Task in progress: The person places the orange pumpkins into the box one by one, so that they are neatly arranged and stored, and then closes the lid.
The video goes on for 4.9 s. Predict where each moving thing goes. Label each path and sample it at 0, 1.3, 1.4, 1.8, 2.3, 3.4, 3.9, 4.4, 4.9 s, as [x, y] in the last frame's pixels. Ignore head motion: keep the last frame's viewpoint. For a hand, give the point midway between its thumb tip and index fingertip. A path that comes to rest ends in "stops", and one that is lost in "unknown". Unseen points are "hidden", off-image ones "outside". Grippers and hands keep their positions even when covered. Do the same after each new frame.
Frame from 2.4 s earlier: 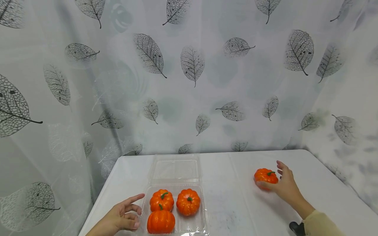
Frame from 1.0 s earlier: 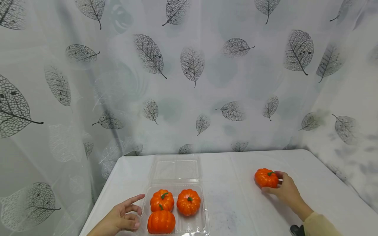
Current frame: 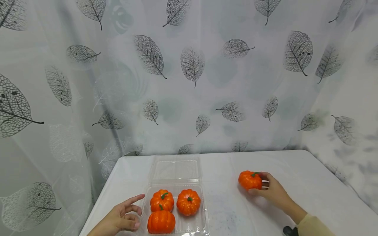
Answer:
small orange pumpkin: [250, 181] [207, 206] [206, 206] [199, 208] [193, 219] [189, 221] stops
right hand: [256, 181] [216, 201] [214, 201] [206, 204] [198, 215] [194, 218] [195, 218] [196, 219] [196, 214]

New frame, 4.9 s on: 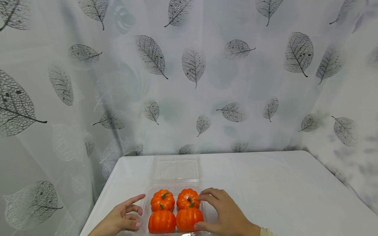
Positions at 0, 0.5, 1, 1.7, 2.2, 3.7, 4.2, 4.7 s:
right hand: [197, 213] [192, 221] [193, 221] [194, 223] [194, 220] [219, 141] [220, 155] unknown

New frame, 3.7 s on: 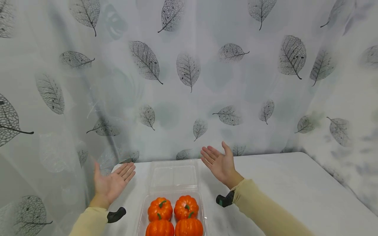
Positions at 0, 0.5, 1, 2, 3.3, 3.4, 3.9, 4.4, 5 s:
clear plastic hinged box lid: [174, 176] [174, 176] [174, 176] [173, 173] [171, 173] [170, 173] [169, 182] [167, 202] [168, 215]
left hand: [113, 163] [125, 170] [130, 171] [130, 166] [119, 163] [121, 165] [128, 184] [130, 199] [132, 210]
right hand: [216, 145] [217, 160] unknown

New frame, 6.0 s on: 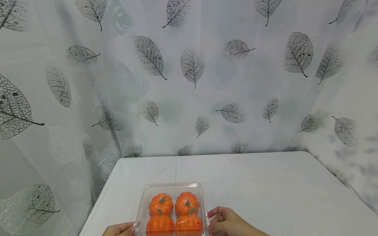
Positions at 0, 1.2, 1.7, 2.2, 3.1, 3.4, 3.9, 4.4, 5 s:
right hand: [209, 222] outside outside outside outside outside outside [217, 233] [214, 192]

